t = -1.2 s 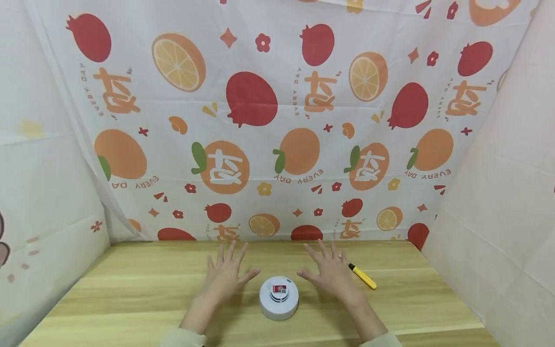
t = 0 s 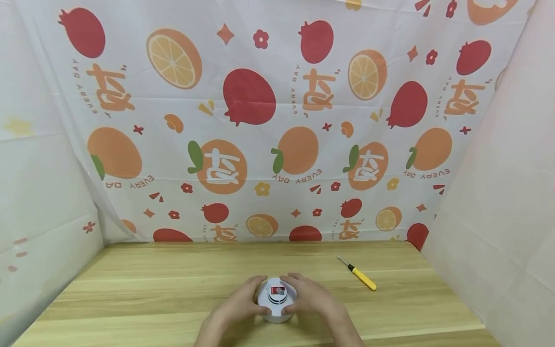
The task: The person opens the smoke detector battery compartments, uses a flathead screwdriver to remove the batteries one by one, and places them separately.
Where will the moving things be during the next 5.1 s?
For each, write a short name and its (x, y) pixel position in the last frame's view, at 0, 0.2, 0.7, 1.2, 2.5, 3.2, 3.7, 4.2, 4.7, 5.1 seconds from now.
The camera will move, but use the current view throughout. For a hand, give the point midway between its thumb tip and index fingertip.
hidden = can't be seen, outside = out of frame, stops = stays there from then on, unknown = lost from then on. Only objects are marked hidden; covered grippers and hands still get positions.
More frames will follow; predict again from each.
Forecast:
round white smoke detector: (277, 299) (277, 299) (277, 300) (277, 298) (276, 283) (276, 281) (277, 285) (279, 288) stops
left hand: (255, 297) (256, 300) (256, 302) (257, 300) (253, 285) (249, 280) (250, 282) (251, 289) (252, 294) (249, 293)
right hand: (266, 298) (268, 301) (267, 303) (269, 299) (274, 283) (276, 277) (276, 281) (278, 285) (278, 291) (278, 289)

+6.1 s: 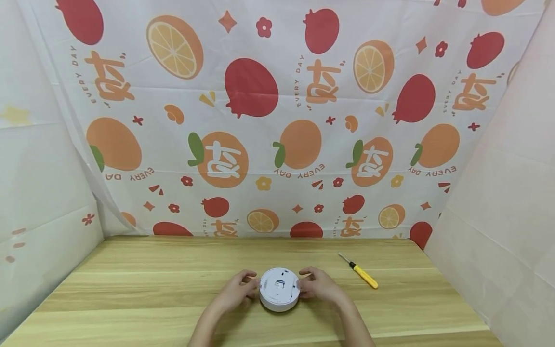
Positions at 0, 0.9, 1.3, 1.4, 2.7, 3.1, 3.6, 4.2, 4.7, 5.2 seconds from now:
left hand: (243, 280) (250, 285) (257, 285) stops

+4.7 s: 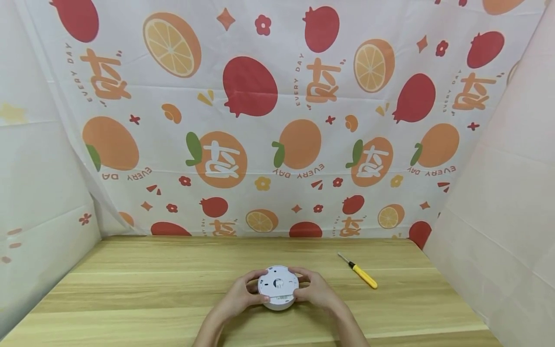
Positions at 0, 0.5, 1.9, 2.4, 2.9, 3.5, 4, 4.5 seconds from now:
right hand: (276, 284) (276, 284) (276, 287) (278, 285) (277, 285) (282, 283) (266, 283) (261, 290)

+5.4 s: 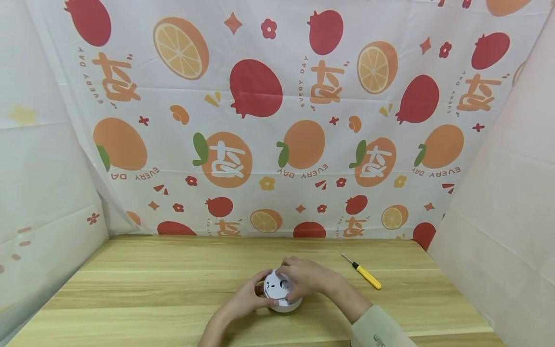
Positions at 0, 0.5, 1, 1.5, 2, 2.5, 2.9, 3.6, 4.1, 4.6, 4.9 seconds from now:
white mounting plate cover: (281, 284) (284, 277) (297, 266) (312, 260) (321, 261) (327, 268) (327, 270) (327, 270) (328, 270) (332, 272) (332, 272)
right hand: (266, 289) (270, 283) (282, 271) (299, 264) (307, 265) (312, 271) (314, 274) (314, 273) (314, 273) (323, 264) (333, 264)

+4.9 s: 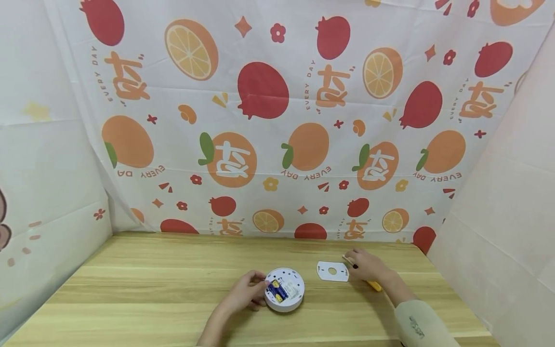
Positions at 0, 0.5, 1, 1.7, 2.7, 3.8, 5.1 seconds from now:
yellow-handled screwdriver: (362, 272) (363, 273) (363, 274) (364, 275) (362, 274) (336, 268) (323, 277)
right hand: (334, 265) (346, 274) (351, 279) (353, 280) (352, 278) (328, 271) (317, 276)

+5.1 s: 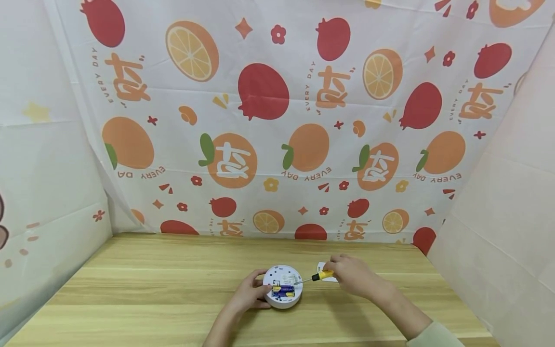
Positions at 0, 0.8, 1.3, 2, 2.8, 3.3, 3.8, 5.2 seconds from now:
yellow-handled screwdriver: (323, 276) (316, 278) (312, 277) (308, 279) (314, 280) (320, 282) (323, 289) (323, 280)
right hand: (316, 276) (311, 275) (307, 274) (303, 275) (309, 279) (312, 283) (314, 293) (315, 284)

